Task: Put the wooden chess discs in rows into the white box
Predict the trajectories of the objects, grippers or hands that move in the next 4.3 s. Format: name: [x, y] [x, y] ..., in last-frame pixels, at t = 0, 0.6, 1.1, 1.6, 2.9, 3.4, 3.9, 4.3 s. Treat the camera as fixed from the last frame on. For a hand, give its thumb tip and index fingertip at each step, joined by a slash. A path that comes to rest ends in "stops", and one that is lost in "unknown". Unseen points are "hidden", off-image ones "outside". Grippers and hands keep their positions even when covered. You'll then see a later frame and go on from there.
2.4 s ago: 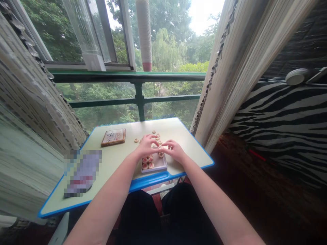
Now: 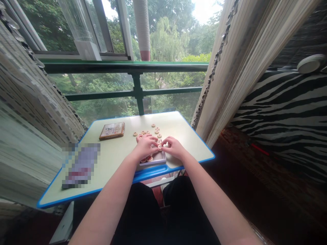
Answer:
left hand: [160, 148]/[159, 148] [160, 149]/[159, 149] [160, 148]/[158, 148] [145, 132]/[149, 128] [139, 132]/[144, 129] stops
right hand: [161, 148]/[162, 146] [161, 148]/[162, 146] [162, 148]/[162, 146] [161, 138]/[160, 138] [159, 130]/[157, 129] [159, 131]/[158, 131] [158, 130]/[157, 130] [158, 128]/[158, 126]

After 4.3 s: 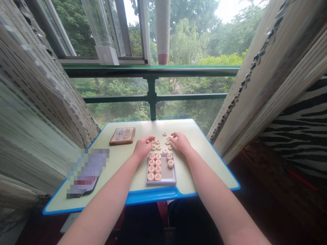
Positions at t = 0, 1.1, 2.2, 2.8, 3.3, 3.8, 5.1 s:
left hand: [150, 142]/[155, 139] [157, 141]/[160, 140] [148, 140]/[152, 138] [149, 143]/[150, 139] [151, 140]/[151, 137] [160, 140]/[158, 137] [165, 145]/[163, 141]
right hand: [170, 138]/[170, 136] [167, 142]/[168, 141] [164, 142]/[162, 139] [162, 142]/[161, 142] [165, 140]/[162, 140] [162, 140]/[161, 139] [165, 144]/[164, 140]

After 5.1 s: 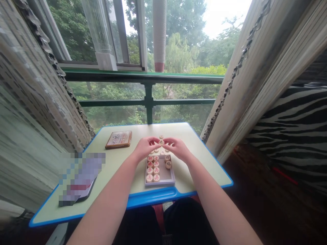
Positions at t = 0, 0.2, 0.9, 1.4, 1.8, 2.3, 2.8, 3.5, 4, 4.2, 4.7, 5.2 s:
round wooden chess disc: [161, 142] [166, 148] [168, 167] [168, 170] stops
left hand: [163, 146]/[160, 143] [166, 150]/[165, 147] [168, 173]/[167, 168] [168, 175]/[168, 171] [167, 176]/[168, 178] [168, 177]/[168, 181] [170, 179]/[169, 183] [169, 178]/[169, 181] [170, 178]/[168, 181] [170, 178]/[168, 180] [167, 176]/[166, 178] [149, 151]/[151, 147]
right hand: [163, 146]/[162, 142] [167, 151]/[166, 147] [170, 173]/[169, 168] [170, 174]/[172, 172] [170, 175]/[172, 173] [170, 176]/[169, 172] [172, 174]/[169, 173] [172, 173]/[169, 174] [172, 173]/[169, 174] [172, 173]/[169, 173] [173, 172]/[170, 172] [173, 158]/[170, 156]

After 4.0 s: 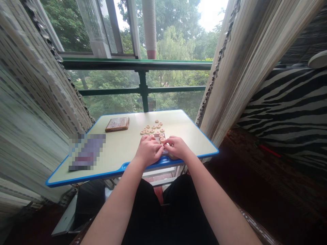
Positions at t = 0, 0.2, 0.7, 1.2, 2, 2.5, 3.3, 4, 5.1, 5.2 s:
left hand: [163, 147]/[162, 150] [163, 147]/[162, 150] [161, 145]/[160, 148] [144, 126]/[146, 124] [153, 124]/[153, 124] [150, 125]/[154, 125] [147, 126]/[151, 126] [150, 128]/[151, 126] [144, 129]/[147, 127] [145, 128]/[147, 127]
right hand: [165, 145]/[163, 146] [166, 145]/[163, 146] [166, 144]/[164, 145] [166, 131]/[163, 131] [159, 125]/[159, 125] [159, 126]/[158, 126] [158, 126]/[156, 127] [158, 127]/[157, 127] [161, 126]/[159, 126] [161, 126]/[159, 126]

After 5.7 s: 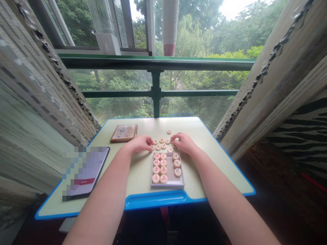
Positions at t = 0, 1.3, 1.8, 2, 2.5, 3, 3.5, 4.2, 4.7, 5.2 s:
left hand: [153, 149]/[153, 145] [152, 147]/[155, 140] [153, 145]/[156, 139] [152, 147]/[156, 141] [156, 142]/[157, 140] [160, 140]/[162, 138] [164, 141]/[165, 137] [166, 140]/[165, 137] [166, 141]/[167, 138] [165, 142]/[167, 140]

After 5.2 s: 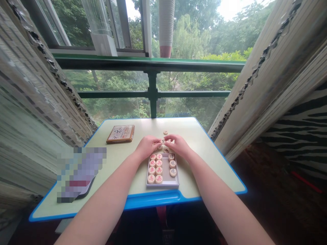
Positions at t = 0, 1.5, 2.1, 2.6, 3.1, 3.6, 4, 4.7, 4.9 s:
round wooden chess disc: [162, 142] [159, 141] [162, 138] [162, 137] [162, 137] [162, 142] [163, 146] [172, 168] [173, 169]
left hand: [161, 143]/[163, 141] [157, 136]/[157, 133] [162, 140]/[161, 133] [165, 140]/[163, 135] [164, 140]/[162, 137] [162, 144]/[161, 141] [163, 150]/[162, 145] [171, 172]/[170, 169] [173, 175]/[172, 171]
right hand: [165, 143]/[163, 139] [168, 141]/[166, 138] [163, 140]/[162, 137] [164, 138]/[162, 136] [164, 139]/[162, 136] [164, 144]/[161, 140] [165, 149]/[162, 145] [174, 170]/[172, 164] [175, 172]/[173, 167]

